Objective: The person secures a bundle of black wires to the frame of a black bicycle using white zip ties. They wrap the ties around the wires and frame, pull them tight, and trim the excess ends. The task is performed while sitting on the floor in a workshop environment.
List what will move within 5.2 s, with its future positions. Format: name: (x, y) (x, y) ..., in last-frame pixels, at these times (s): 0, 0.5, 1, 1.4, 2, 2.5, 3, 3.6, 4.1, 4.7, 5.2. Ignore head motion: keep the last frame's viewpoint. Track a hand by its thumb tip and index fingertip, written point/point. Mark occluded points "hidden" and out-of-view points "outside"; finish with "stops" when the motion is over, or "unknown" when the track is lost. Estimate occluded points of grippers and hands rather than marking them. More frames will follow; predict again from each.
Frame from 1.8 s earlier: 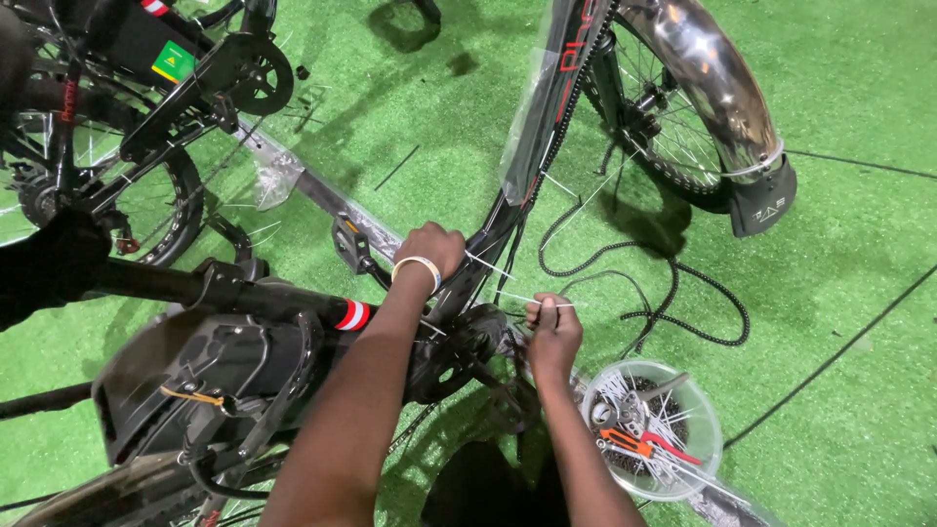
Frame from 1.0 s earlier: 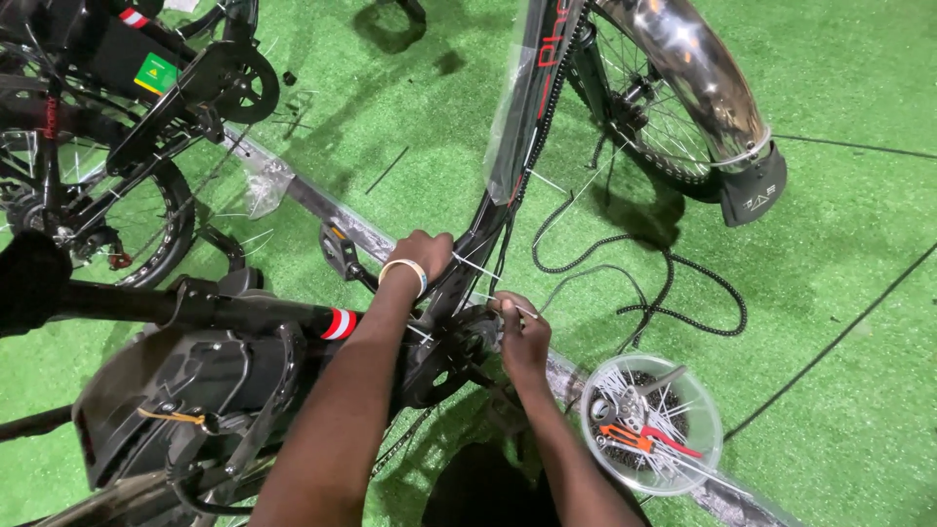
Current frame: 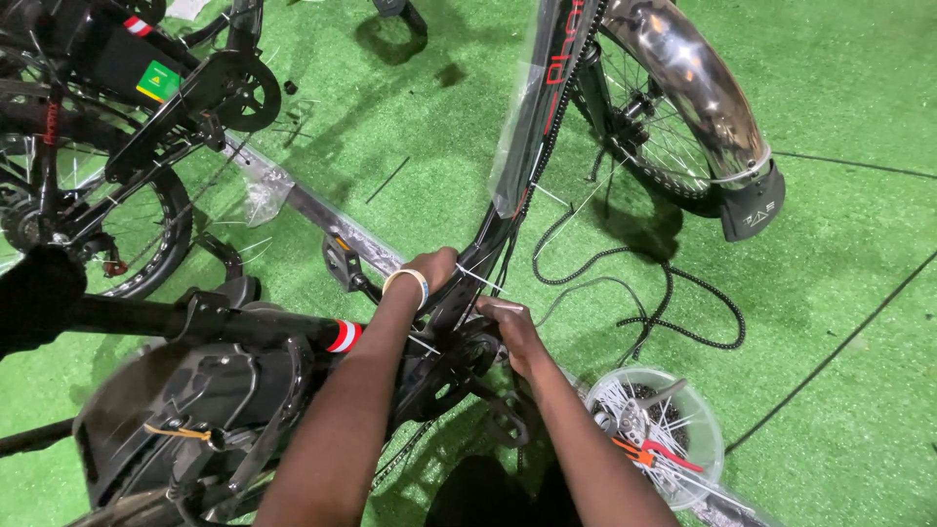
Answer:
left hand: (454, 258)/(438, 273) (461, 255)/(450, 271) (464, 258)/(464, 273) (466, 258)/(468, 274) (458, 250)/(464, 271) (455, 257)/(439, 274) (441, 259)/(426, 270) (462, 255)/(460, 269) (456, 252)/(455, 271) stops
right hand: (481, 305)/(477, 299) (489, 307)/(485, 299) (500, 288)/(497, 287) (487, 297)/(488, 291) (501, 300)/(508, 291) (507, 308)/(513, 313) (500, 311)/(503, 327) (505, 287)/(501, 301) (493, 301)/(491, 298) (490, 301)/(488, 292) (491, 299)/(482, 292)

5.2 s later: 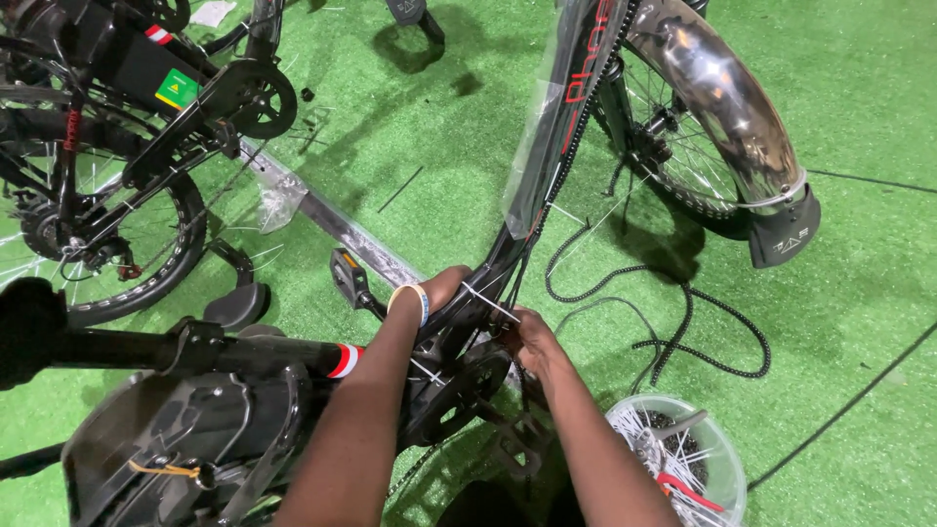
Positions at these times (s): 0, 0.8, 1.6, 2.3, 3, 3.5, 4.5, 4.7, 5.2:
white zip tie: hidden (500, 335) (503, 343) (506, 350) (493, 333) (500, 326) (513, 314) (502, 325) (493, 326)
right hand: (504, 316)/(496, 309) (508, 328)/(500, 312) (492, 296)/(486, 289) (520, 341)/(512, 334) (515, 319)/(515, 304) (487, 323)/(486, 314) (536, 308)/(536, 304) (527, 311)/(525, 303) (496, 311)/(492, 308)

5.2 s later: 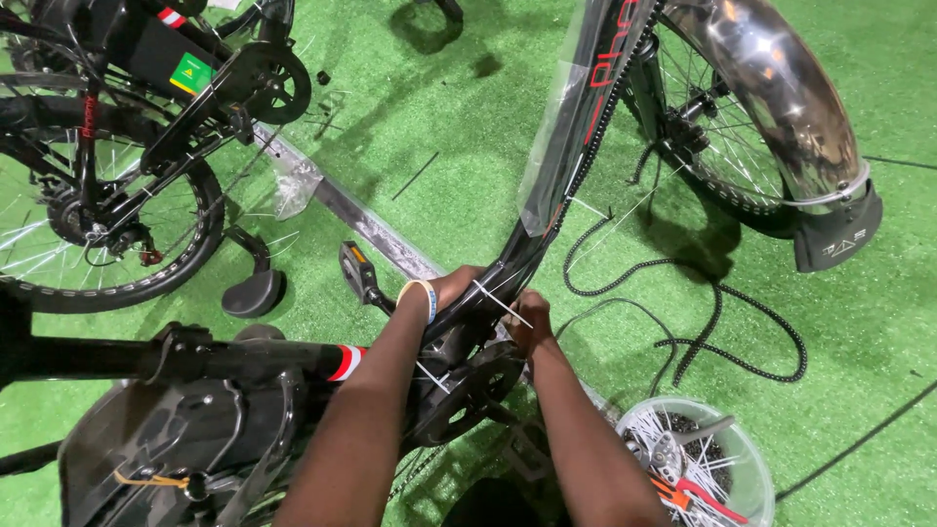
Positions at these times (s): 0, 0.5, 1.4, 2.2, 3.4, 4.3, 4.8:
right hand: (511, 306)/(507, 303) (519, 336)/(502, 323) (518, 288)/(505, 297) (526, 269)/(513, 272) (515, 339)/(508, 307) (503, 323)/(505, 314) (539, 340)/(542, 336)

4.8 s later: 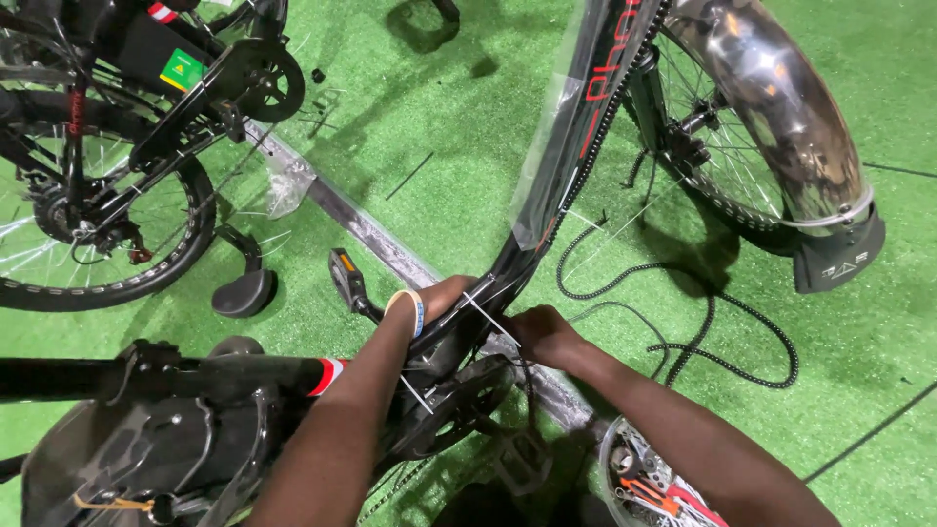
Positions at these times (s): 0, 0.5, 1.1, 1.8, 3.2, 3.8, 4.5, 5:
white zip tie: hidden (500, 343) (548, 306) (597, 268) hidden (606, 303) stops
left hand: (460, 286)/(459, 304) (468, 284)/(466, 303) (469, 291)/(470, 313) (470, 284)/(478, 307) (465, 286)/(477, 306) (468, 283)/(448, 296) (451, 277)/(457, 295) (437, 331)/(442, 306)
right hand: (524, 349)/(528, 344) (514, 319)/(501, 324) (519, 296)/(511, 312) (547, 305)/(541, 321) (556, 371)/(600, 353) (485, 349)/(483, 333) (524, 290)/(519, 272) (558, 330)/(555, 305)

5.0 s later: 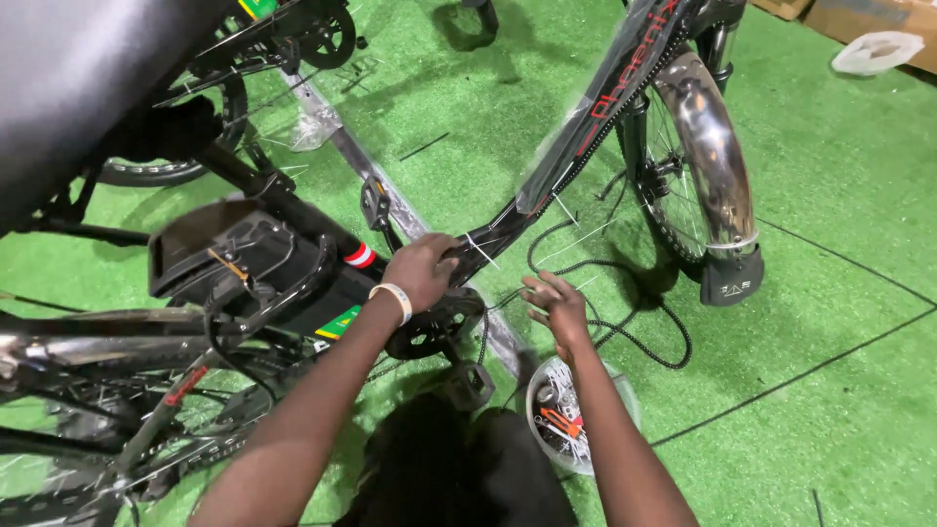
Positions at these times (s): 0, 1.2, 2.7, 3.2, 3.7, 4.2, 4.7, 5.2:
white zip tie: hidden hidden (539, 315) (533, 316) (507, 315) (498, 295) (491, 298) (488, 298)
left hand: (451, 261)/(457, 245) (463, 266)/(451, 257) (476, 267)/(457, 274) (476, 267)/(458, 273) (483, 267)/(462, 271) (473, 276)/(463, 274) stops
right hand: (540, 291)/(541, 274) (569, 371)/(572, 370) (549, 315)/(546, 310) (540, 317)/(538, 310) (503, 306)/(500, 295) (495, 293)/(500, 282) (497, 287)/(498, 280) (503, 287)/(502, 279)

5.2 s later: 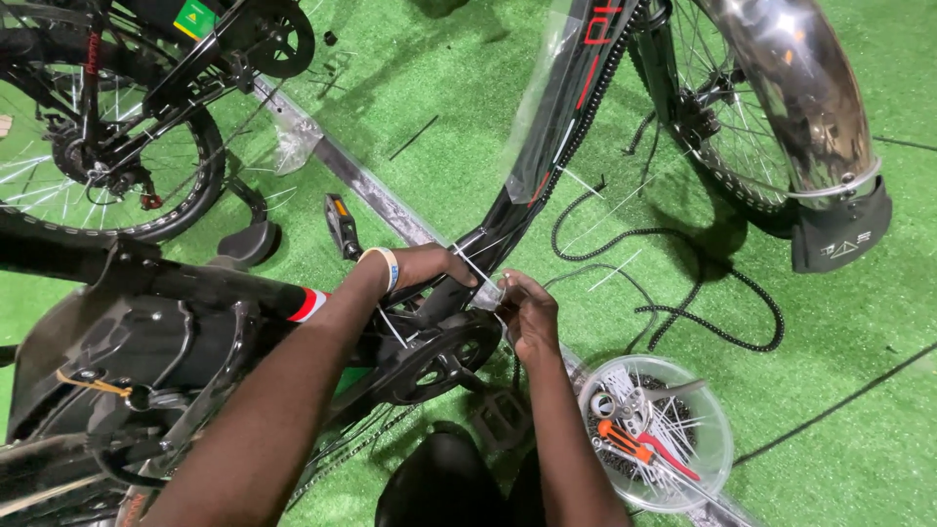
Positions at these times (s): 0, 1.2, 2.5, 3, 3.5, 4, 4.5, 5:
white zip tie: (496, 296) (525, 325) (494, 295) (495, 300) (489, 311) (488, 304) stops
right hand: (511, 279)/(509, 268) (547, 320)/(543, 337) (506, 288)/(510, 287) (522, 285)/(523, 282) (509, 301)/(501, 283) stops

